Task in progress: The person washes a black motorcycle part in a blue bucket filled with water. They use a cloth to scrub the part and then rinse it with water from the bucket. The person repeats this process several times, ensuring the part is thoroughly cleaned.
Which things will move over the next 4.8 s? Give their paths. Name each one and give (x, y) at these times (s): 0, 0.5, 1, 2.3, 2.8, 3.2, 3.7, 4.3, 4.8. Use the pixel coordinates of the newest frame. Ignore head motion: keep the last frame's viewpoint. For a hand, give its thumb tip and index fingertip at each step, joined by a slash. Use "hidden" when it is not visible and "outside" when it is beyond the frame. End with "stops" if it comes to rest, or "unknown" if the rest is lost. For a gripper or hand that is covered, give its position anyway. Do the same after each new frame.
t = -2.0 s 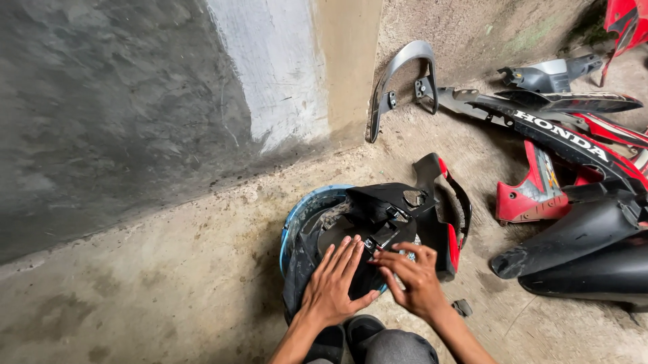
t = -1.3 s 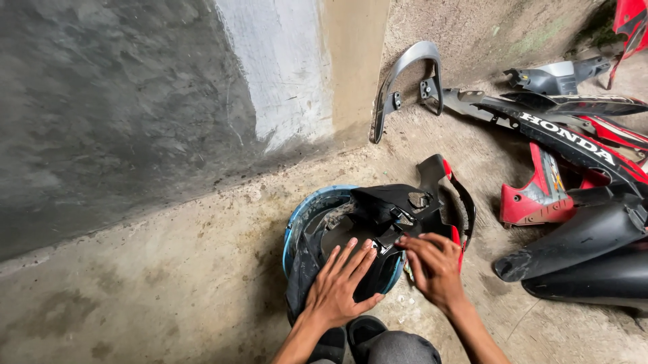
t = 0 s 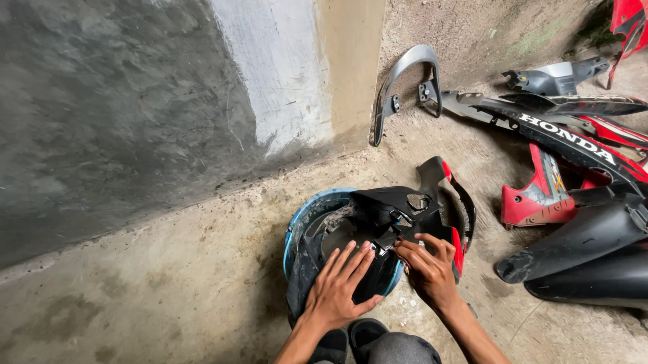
left hand: (382, 297)/(373, 250) (380, 296)/(372, 250) (380, 296)/(372, 250) (380, 296)/(376, 261) (355, 306)/(359, 272) stops
right hand: (406, 256)/(396, 249) (407, 262)/(391, 253) (391, 266)/(388, 251) (394, 271)/(387, 259) (399, 265)/(393, 249) (396, 274)/(387, 263) (398, 261)/(389, 251) (421, 234)/(414, 224) (422, 234)/(417, 222)

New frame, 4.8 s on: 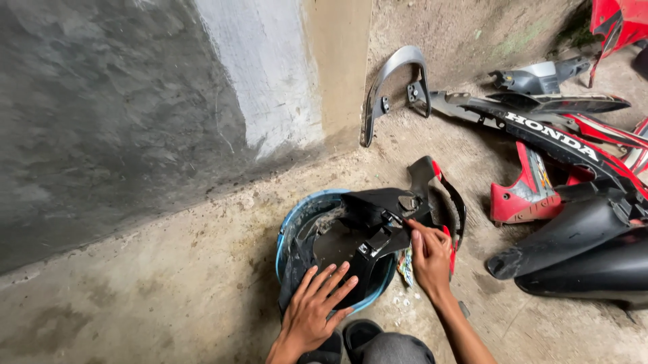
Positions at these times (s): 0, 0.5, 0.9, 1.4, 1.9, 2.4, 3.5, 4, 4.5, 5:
right hand: (414, 233)/(409, 221) (412, 240)/(406, 227) (415, 233)/(407, 223) (407, 242)/(401, 229) (388, 266)/(381, 250) (391, 263)/(384, 251) (413, 237)/(405, 227) (415, 237)/(410, 224) (411, 239)/(408, 227) (407, 245)/(404, 231)

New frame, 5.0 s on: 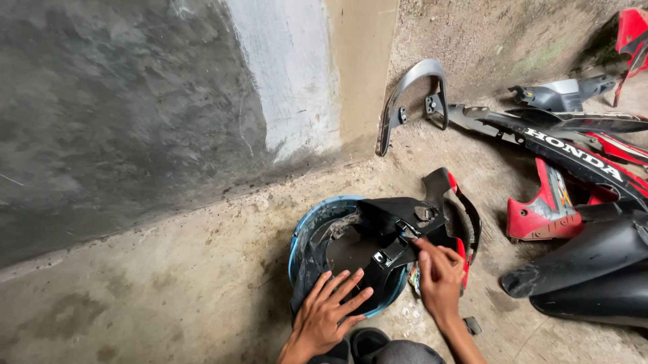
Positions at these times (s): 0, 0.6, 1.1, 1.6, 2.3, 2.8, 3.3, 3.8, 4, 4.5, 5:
right hand: (421, 255)/(418, 241) (403, 273)/(397, 262) (410, 265)/(402, 257) (420, 257)/(415, 245) (411, 262)/(407, 249) (404, 270)/(400, 255) (401, 274)/(396, 259) (402, 272)/(397, 258) (428, 245)/(424, 233) (419, 249)/(414, 235) (409, 257)/(405, 242)

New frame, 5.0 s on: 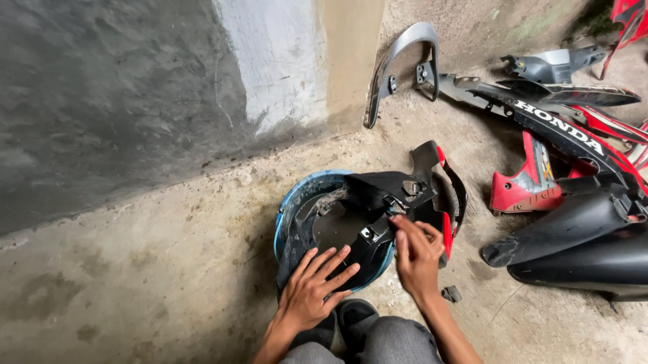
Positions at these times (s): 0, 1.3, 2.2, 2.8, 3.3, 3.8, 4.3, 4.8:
right hand: (399, 233)/(395, 218) (410, 229)/(407, 214) (413, 219)/(411, 206) (379, 254)/(379, 230) (381, 241)/(378, 220) (379, 247)/(377, 225) (383, 235)/(382, 215) (397, 220)/(396, 203)

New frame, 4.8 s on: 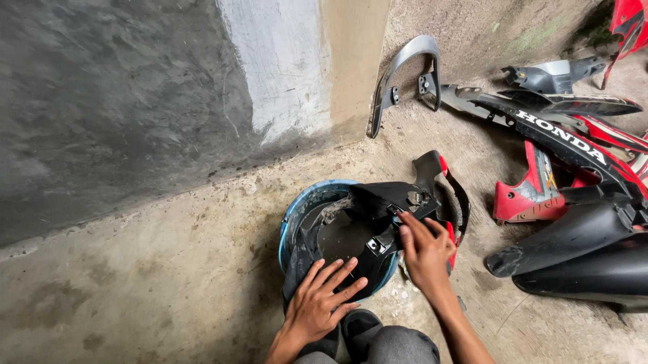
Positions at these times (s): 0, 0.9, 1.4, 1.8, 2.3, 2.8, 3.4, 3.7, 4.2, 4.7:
black plastic motorcycle cover: (374, 245) (374, 245) (373, 242) (376, 246) (375, 246) (374, 246) (373, 245) (374, 245) (372, 247) (360, 232)
left hand: (358, 305)/(367, 279) (358, 304)/(367, 280) (354, 302)/(366, 274) (358, 303)/(366, 277) (357, 304)/(364, 277) (356, 304)/(364, 276) (356, 302)/(363, 275) (355, 303)/(364, 275) (357, 302)/(363, 274) (334, 282)/(359, 267)
right hand: (402, 230)/(400, 213) (396, 235)/(397, 216) (401, 235)/(399, 217) (404, 235)/(401, 217) (396, 236)/(397, 215) (375, 255)/(374, 232) (386, 245)/(383, 224) (374, 258)/(372, 235) (378, 259)/(373, 238) (397, 252)/(393, 231)

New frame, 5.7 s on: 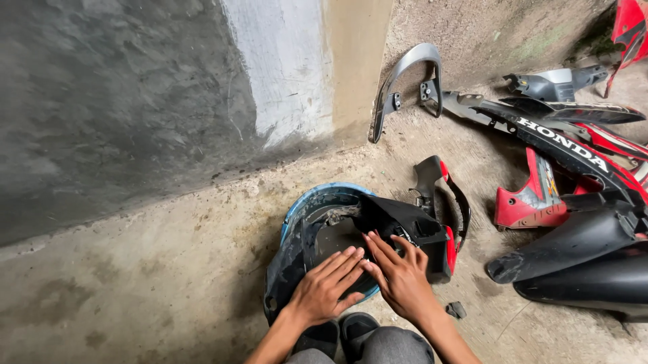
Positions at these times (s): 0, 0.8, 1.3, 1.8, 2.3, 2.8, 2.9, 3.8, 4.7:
black plastic motorcycle cover: (367, 253) (369, 256) (368, 255) (364, 253) (346, 240) (308, 237) (302, 237) (306, 237) (296, 233)
left hand: (365, 294)/(366, 261) (356, 289)/(365, 258) (355, 287)/(365, 258) (359, 289)/(359, 253) (340, 267)/(336, 234) (307, 268)/(301, 233) (301, 269)/(296, 235) (306, 265)/(297, 238) (294, 257)/(287, 234)
right hand: (365, 268)/(364, 236) (384, 285)/(379, 256) (384, 281)/(377, 254) (383, 277)/(375, 253) (370, 259)/(360, 234) (335, 241)/(318, 228) (329, 242)/(311, 228) (330, 262)/(319, 237) (313, 261)/(304, 235)

